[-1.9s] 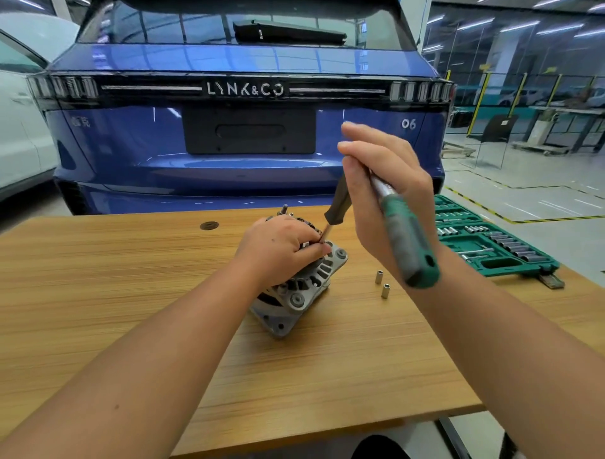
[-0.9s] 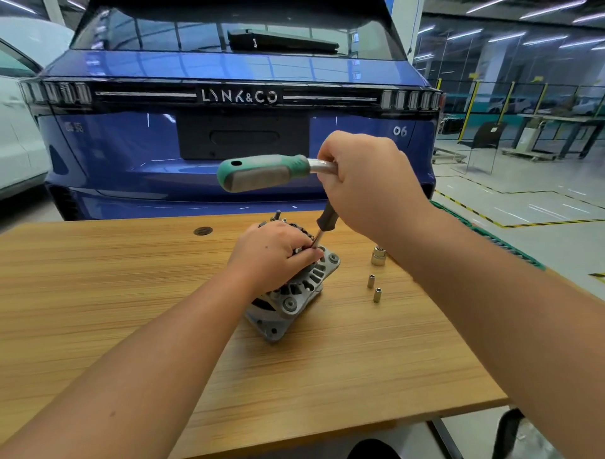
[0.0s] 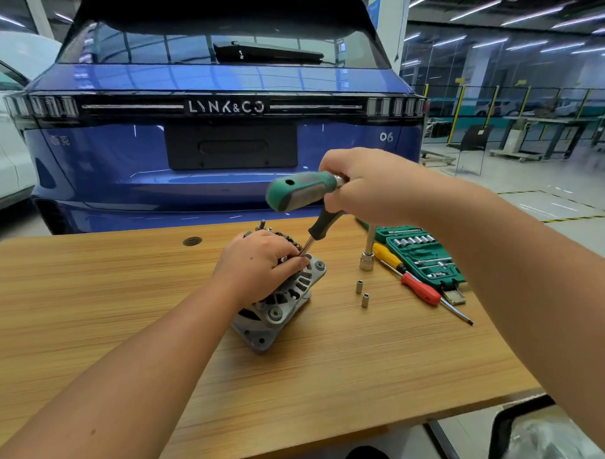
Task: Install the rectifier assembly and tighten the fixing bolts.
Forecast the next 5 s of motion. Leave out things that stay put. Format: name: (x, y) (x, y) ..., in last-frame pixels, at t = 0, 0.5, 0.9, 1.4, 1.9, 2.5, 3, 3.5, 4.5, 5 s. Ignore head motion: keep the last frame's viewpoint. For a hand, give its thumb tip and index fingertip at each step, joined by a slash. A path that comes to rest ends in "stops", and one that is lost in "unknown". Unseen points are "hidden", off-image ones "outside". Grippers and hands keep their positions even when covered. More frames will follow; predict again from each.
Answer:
green-handled ratchet wrench with black driver extension: (335, 182) (349, 148) (382, 193) (306, 154) (345, 174) (320, 197) (326, 146) (370, 181) (308, 166) (317, 149)
left hand: (308, 255)/(301, 260) (306, 256)/(300, 261) (304, 255)/(299, 264) (305, 255)/(300, 260) (305, 256)/(300, 263) (307, 257)/(295, 265) (309, 274)/(303, 256) (306, 256)/(297, 267) (306, 271)/(302, 256) (309, 255)/(302, 261)
right hand: (321, 198)/(324, 195) (325, 155)/(319, 158) (347, 156)/(327, 152) (302, 164)/(329, 167) (325, 155)/(319, 159) (322, 178)/(321, 180) (303, 147)/(294, 177) (331, 166)/(318, 154) (286, 169)/(337, 185) (292, 169)/(308, 193)

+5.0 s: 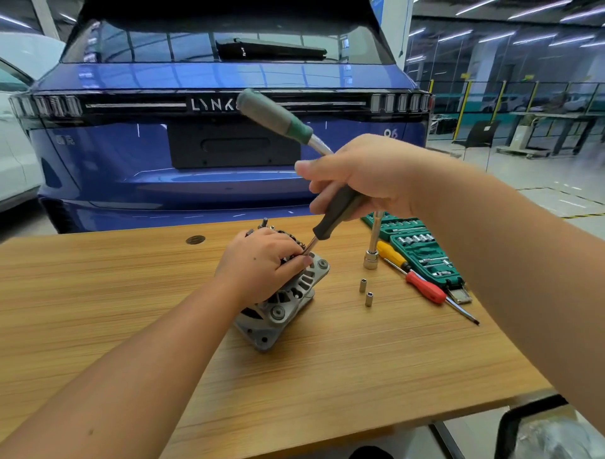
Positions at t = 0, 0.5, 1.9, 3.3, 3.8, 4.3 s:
green-handled ratchet wrench with black driver extension: (320, 146) (397, 197) (350, 215) (386, 181) (362, 227) (299, 167)
right hand: (294, 166)/(310, 191) (343, 165)/(343, 146) (313, 182)/(301, 162) (345, 170)/(341, 157) (323, 194)/(313, 180) (282, 174)/(324, 194)

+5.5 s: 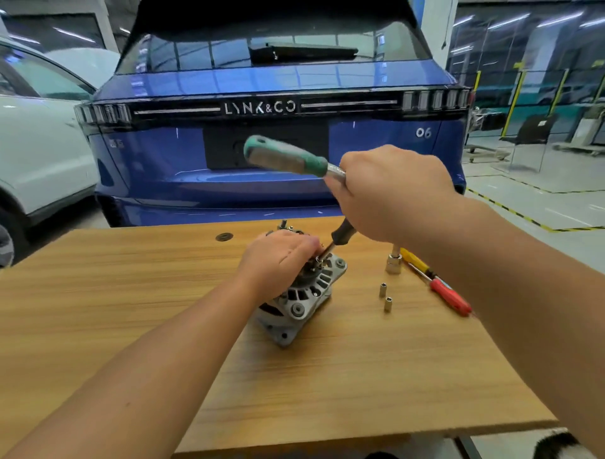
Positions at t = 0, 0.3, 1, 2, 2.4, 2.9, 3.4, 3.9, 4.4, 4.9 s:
green-handled ratchet wrench with black driver extension: (335, 172) (348, 146) (384, 207) (358, 143) (409, 203) (342, 171) (388, 178) (363, 205) (331, 162) (378, 152)
left hand: (317, 237)/(324, 255) (330, 255)/(328, 256) (325, 251)/(323, 256) (328, 251)/(323, 262) (327, 252)/(318, 266) (330, 250)/(321, 263) stops
right hand: (328, 168)/(359, 185) (323, 163)/(327, 190) (351, 171)/(341, 161) (341, 145)/(327, 162) (376, 173)/(355, 166) (337, 168)/(340, 158) (371, 154)/(365, 158) (349, 179)/(349, 181) (309, 167)/(350, 196) (347, 157)/(331, 163)

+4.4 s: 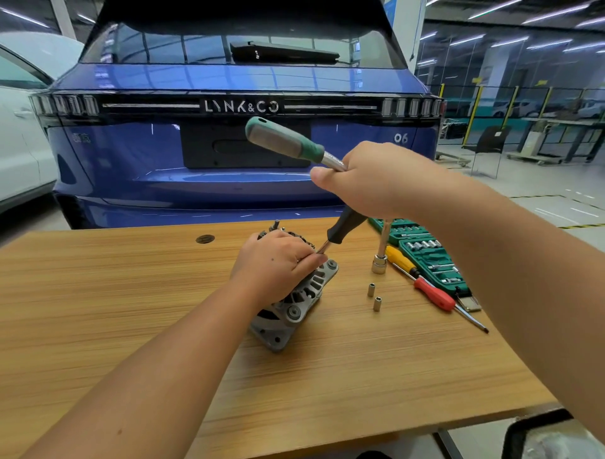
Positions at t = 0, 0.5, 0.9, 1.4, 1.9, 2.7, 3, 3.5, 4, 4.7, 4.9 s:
green-handled ratchet wrench with black driver extension: (332, 162) (379, 154) (388, 207) (393, 212) (400, 213) (386, 207) (355, 200) (333, 162) (385, 178) (370, 207) (351, 166)
right hand: (310, 167)/(350, 197) (348, 158)/(333, 163) (344, 179)/(335, 167) (351, 184)/(341, 175) (363, 190)/(356, 177) (364, 188)/(358, 179) (339, 182)/(345, 186) (313, 173)/(359, 193) (366, 159)/(344, 165) (357, 181)/(348, 176) (341, 165)/(353, 170)

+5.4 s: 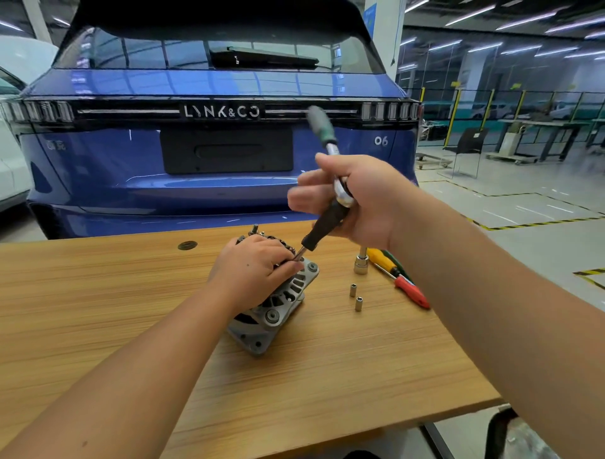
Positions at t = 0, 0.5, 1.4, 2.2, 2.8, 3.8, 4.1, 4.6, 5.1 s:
green-handled ratchet wrench with black driver extension: (334, 153) (382, 196) (306, 153) (341, 210) (303, 165) (341, 224) (298, 186) (303, 159) (346, 167)
right hand: (315, 157)/(299, 183) (328, 176)/(321, 167) (290, 158)/(309, 198) (308, 182)/(298, 172) (291, 190)/(306, 207) (310, 192)/(301, 180) (285, 180)/(290, 165) (286, 190)/(293, 198) (310, 175)/(326, 175)

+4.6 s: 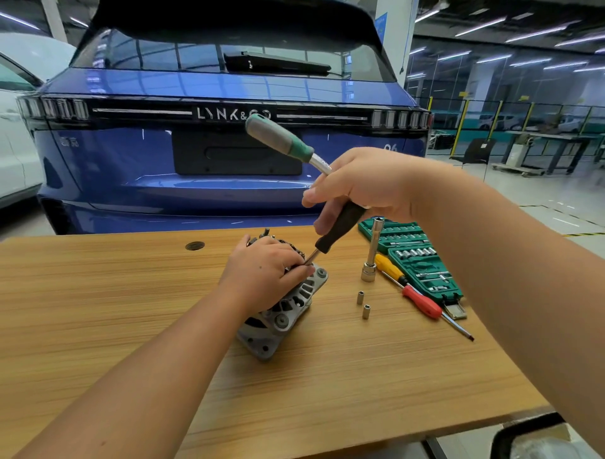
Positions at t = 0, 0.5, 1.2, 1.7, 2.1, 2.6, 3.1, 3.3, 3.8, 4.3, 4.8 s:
green-handled ratchet wrench with black driver extension: (320, 165) (365, 175) (314, 199) (329, 151) (360, 171) (334, 220) (319, 155) (357, 187) (385, 198) (333, 211) (341, 223)
left hand: (313, 263)/(306, 270) (308, 262)/(301, 275) (310, 261)/(295, 276) (313, 260)/(301, 273) (311, 262)/(301, 273) (312, 262)/(294, 275) (314, 263)/(305, 270) (313, 263)/(305, 269) (311, 263)/(302, 273) (306, 262)/(293, 273) (312, 267)/(306, 267)
right hand: (302, 195)/(308, 203) (329, 181)/(345, 182) (289, 185)/(317, 186) (303, 163)/(295, 176) (333, 178)/(341, 173) (318, 193)/(315, 194) (297, 175)/(307, 211) (340, 159)/(325, 165) (338, 174)/(326, 171) (326, 193)/(311, 181) (316, 193)/(309, 191)

